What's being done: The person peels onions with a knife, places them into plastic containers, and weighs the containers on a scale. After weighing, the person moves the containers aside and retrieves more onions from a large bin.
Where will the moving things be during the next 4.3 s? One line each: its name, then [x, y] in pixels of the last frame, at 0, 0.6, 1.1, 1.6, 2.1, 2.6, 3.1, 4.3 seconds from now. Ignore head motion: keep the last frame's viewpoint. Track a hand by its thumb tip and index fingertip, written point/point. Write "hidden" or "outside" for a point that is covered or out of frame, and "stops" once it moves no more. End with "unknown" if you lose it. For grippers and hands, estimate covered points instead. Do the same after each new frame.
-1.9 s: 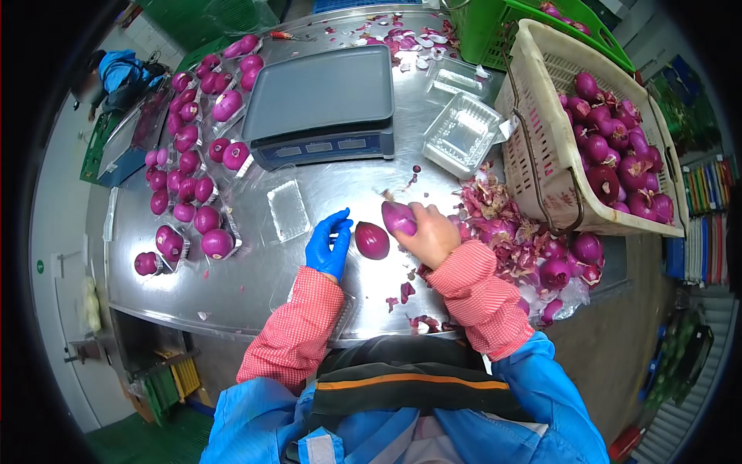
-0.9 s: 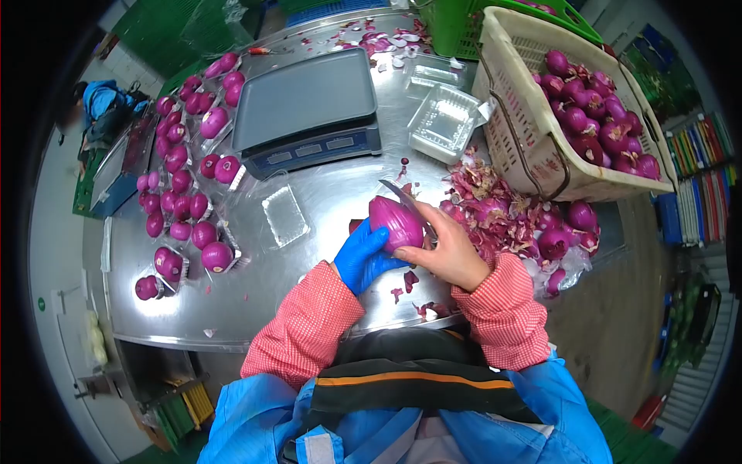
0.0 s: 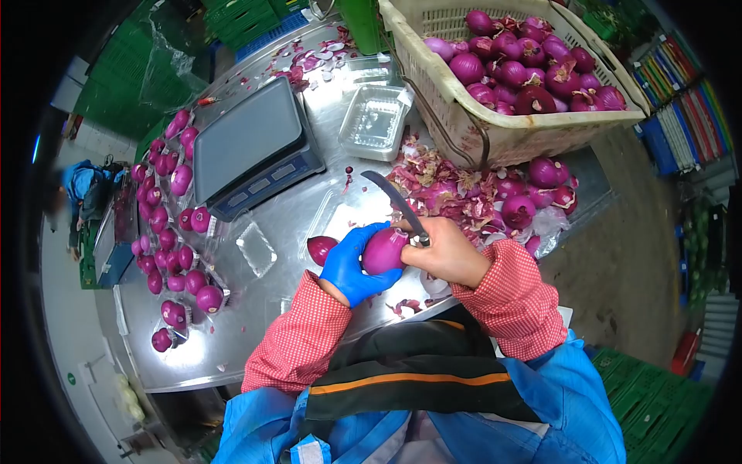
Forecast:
curved knife: [400, 206] [429, 198] [446, 196] [451, 181] [449, 187] [470, 184] [513, 189] [515, 230]
elongated purple onion: [384, 251] [411, 245] [415, 247] [411, 226] [420, 226] [420, 233] [448, 213] [491, 185]
round purple onion: [507, 45] [507, 45] [507, 45] [507, 45] [507, 45] [507, 45] [507, 45] [488, 46]
left hand: [399, 275]/[385, 226] [424, 268]/[410, 227] [425, 260]/[415, 224] [416, 221]/[408, 196] [438, 224]/[419, 200] [428, 208]/[428, 207] [467, 216]/[457, 188] [488, 59]/[459, 37]
right hand: [402, 252]/[395, 234] [430, 240]/[429, 241] [445, 236]/[433, 235] [444, 212]/[445, 190] [451, 224]/[443, 222] [462, 221]/[448, 218] [502, 208]/[494, 202] [520, 238]/[507, 229]

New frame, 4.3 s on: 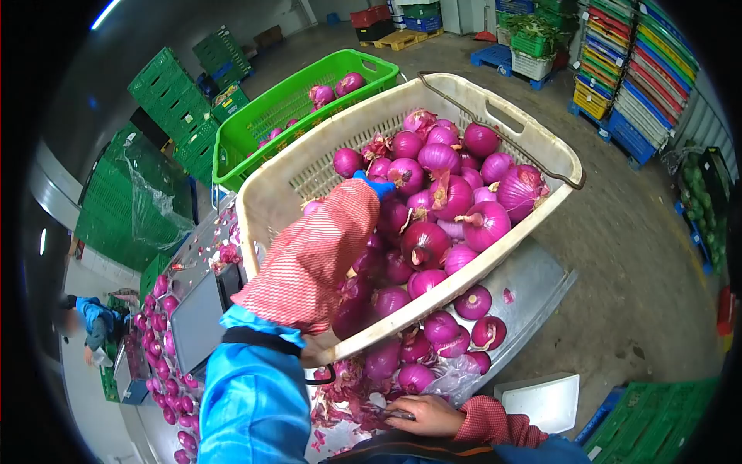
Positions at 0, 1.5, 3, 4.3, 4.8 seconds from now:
curved knife: [392, 412] [366, 405] [343, 406] [333, 429] [338, 423]
round purple onion: [380, 172] [283, 451] [329, 423] [317, 440] [320, 431]
left hand: [380, 191]/[349, 174] outside/[287, 421] [341, 440]/[320, 395] [313, 453]/[326, 416] [330, 448]/[318, 407]
right hand: [390, 423]/[387, 410] [380, 414]/[373, 401] [341, 434]/[345, 427] [360, 421]/[342, 408] [327, 433]/[337, 423]

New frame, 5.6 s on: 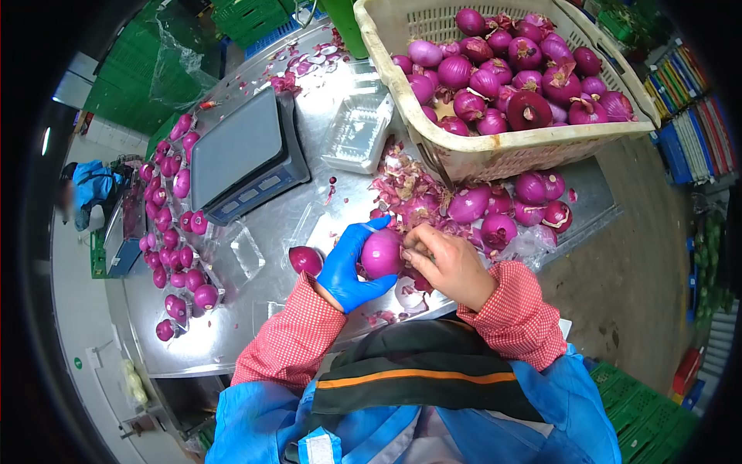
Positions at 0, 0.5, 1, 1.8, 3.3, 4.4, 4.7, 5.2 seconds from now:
curved knife: [415, 248] [430, 237] [417, 252] [405, 246] [398, 255] [454, 253] [480, 246] [481, 241]
round purple onion: [383, 254] [372, 242] [383, 255] [381, 254] [366, 250] [337, 222] stops
red onion with dry stalk: [485, 82] [485, 82] [485, 82] [485, 82] [485, 82] [485, 82] [485, 82] [472, 107]
left hand: [393, 280]/[384, 221] [384, 267]/[371, 211] [389, 281]/[388, 221] [390, 274]/[388, 221] [375, 273]/[368, 218] [483, 28]/[478, 1] [478, 42]/[465, 28] [474, 89]/[501, 85]
right hand: [406, 259]/[411, 241] [410, 274]/[411, 267] [409, 266]/[409, 253] [406, 271]/[408, 264] [390, 264]/[393, 255] [465, 280]/[451, 269] [491, 262]/[474, 260] [490, 251]/[471, 254]

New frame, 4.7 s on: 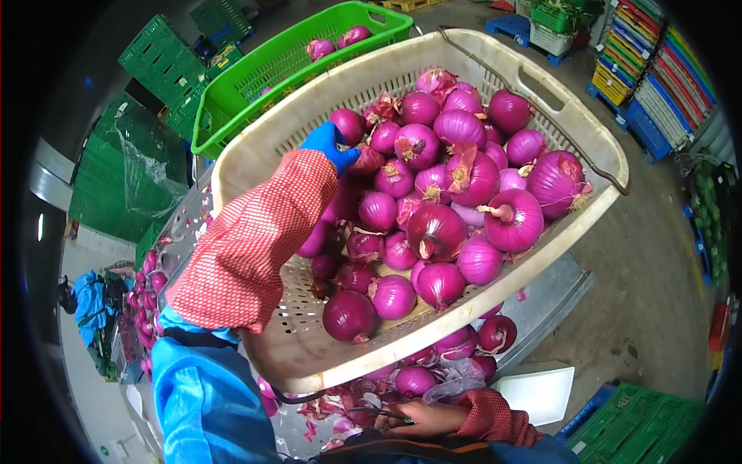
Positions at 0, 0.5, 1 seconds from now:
curved knife: [380, 414] [378, 412] [476, 370]
red onion with dry stalk: [394, 177] [390, 217] [367, 210]
left hand: [356, 157]/[339, 141] [367, 220]/[400, 198] [365, 273]/[363, 199]
right hand: [387, 434]/[378, 425] [381, 428]/[371, 424] [437, 386]/[426, 380]

